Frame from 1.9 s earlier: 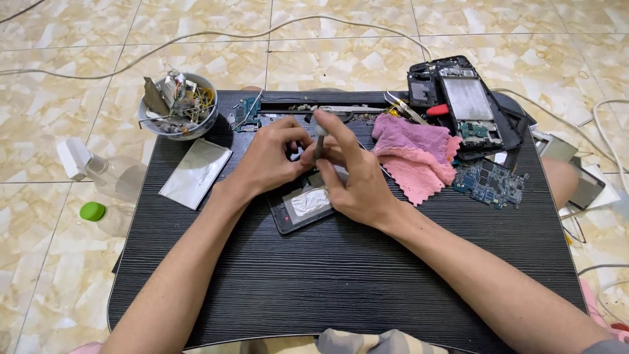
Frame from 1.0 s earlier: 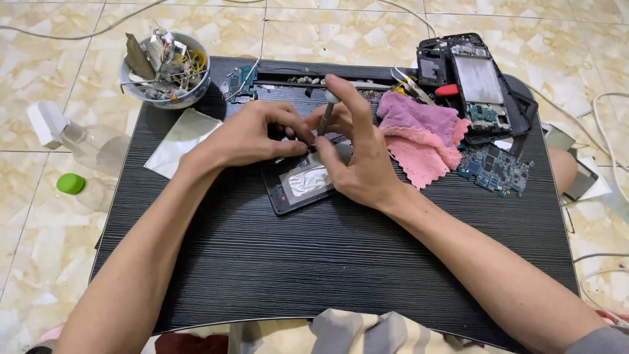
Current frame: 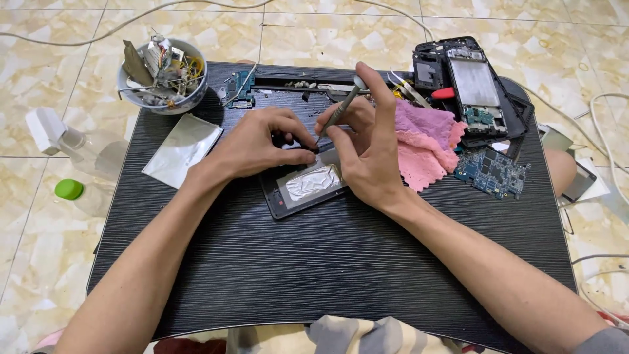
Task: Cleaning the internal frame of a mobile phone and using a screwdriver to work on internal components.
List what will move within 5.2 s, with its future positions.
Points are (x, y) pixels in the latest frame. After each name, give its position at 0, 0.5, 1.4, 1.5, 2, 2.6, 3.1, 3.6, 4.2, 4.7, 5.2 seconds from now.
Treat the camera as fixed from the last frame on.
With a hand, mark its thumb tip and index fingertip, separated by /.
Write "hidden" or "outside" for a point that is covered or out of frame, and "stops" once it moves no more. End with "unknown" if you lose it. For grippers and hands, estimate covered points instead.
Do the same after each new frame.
gray precision screwdriver: (340, 109) (342, 109) (335, 114) (336, 114) (324, 125) (327, 120) (338, 113) (362, 101) (344, 112) (332, 124) (324, 133)
left hand: (313, 162)/(314, 150) (308, 162)/(312, 148) (305, 167)/(312, 152) (305, 168)/(312, 151) (306, 169)/(308, 151) (304, 169)/(308, 153) (304, 169)/(311, 152) (309, 134)/(310, 129) (299, 119)/(298, 119) (309, 159)/(308, 153) (309, 156)/(308, 149)
right hand: (330, 131)/(360, 70) (324, 134)/(360, 70) (322, 135)/(347, 77) (322, 135)/(351, 75) (312, 143)/(326, 90) (319, 145)/(334, 86) (323, 139)/(354, 74) (337, 122)/(392, 63) (325, 141)/(362, 73) (321, 148)/(340, 86) (318, 147)/(331, 93)

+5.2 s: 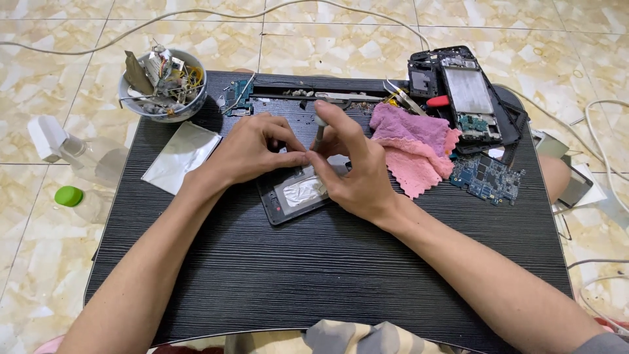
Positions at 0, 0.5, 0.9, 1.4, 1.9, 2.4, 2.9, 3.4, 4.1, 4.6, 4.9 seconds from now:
gray precision screwdriver: (318, 139) (313, 151) (322, 140) (324, 140) (324, 139) (323, 143) (345, 139) (352, 133) (346, 139) stops
opened phone with silver foil patch: (309, 189) (307, 189) (309, 187) (311, 186) (312, 188) (312, 186) (320, 186) (322, 185) stops
left hand: (305, 161)/(304, 154) (305, 161)/(304, 154) (305, 160)/(304, 153) (308, 161)/(306, 152) (308, 160)/(305, 154) (311, 158)/(316, 154) (329, 157)/(331, 155) stops
right hand: (313, 152)/(325, 100) (306, 158)/(302, 118) (312, 147)/(320, 101) (314, 147)/(318, 104) (312, 147)/(321, 101) (306, 150)/(319, 106) (332, 151)/(350, 99) (337, 150)/(359, 93) (332, 151)/(350, 100) (335, 155)/(345, 104) (335, 150)/(352, 99)

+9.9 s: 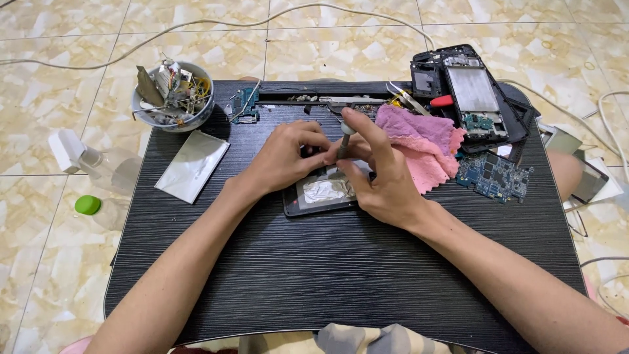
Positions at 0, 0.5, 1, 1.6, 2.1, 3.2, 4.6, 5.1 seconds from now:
gray precision screwdriver: (344, 145) (344, 143) (345, 139) (345, 138) (368, 121) (369, 120) (334, 130) (325, 136)
left hand: (334, 157)/(333, 157) (333, 156)/(334, 155) (335, 156)/(336, 155) (335, 157)/(335, 154) (330, 170)/(340, 155) (310, 140)/(312, 129) (313, 162)/(313, 159) (312, 164)/(311, 161)
right hand: (339, 161)/(348, 107) (331, 161)/(348, 104) (337, 156)/(350, 102) (334, 155)/(355, 98) (349, 142)/(397, 77) (344, 143)/(395, 83) (325, 149)/(347, 88) (321, 150)/(325, 96)

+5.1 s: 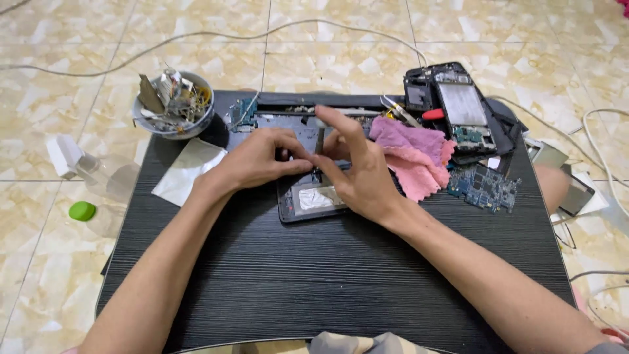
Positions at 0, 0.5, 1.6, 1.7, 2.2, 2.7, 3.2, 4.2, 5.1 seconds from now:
left hand: (307, 170)/(305, 167) (307, 168)/(305, 168) (305, 155)/(302, 158) (304, 152)/(300, 158) (309, 154)/(285, 166) stops
right hand: (315, 156)/(320, 104) (306, 156)/(305, 115) (316, 149)/(329, 102) (313, 147)/(332, 100) (316, 146)/(322, 99) (317, 146)/(319, 97) (313, 150)/(313, 107) (305, 149)/(310, 103) (309, 150)/(317, 97)

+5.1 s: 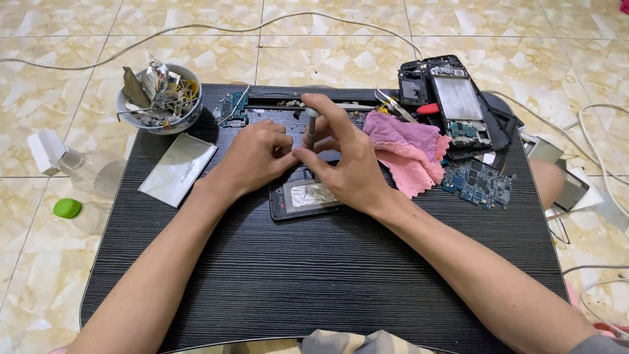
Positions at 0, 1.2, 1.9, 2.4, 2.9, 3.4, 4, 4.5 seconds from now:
gray precision screwdriver: (311, 134) (312, 135) (311, 139) (312, 135) (311, 136) (326, 124) (320, 131) (320, 132)
right hand: (301, 148)/(309, 93) (314, 143)/(309, 97) (307, 150)/(310, 97) (307, 143)/(308, 98) (310, 149)/(306, 98) (316, 140)/(339, 78) (315, 147)/(327, 87) (314, 147)/(328, 88)

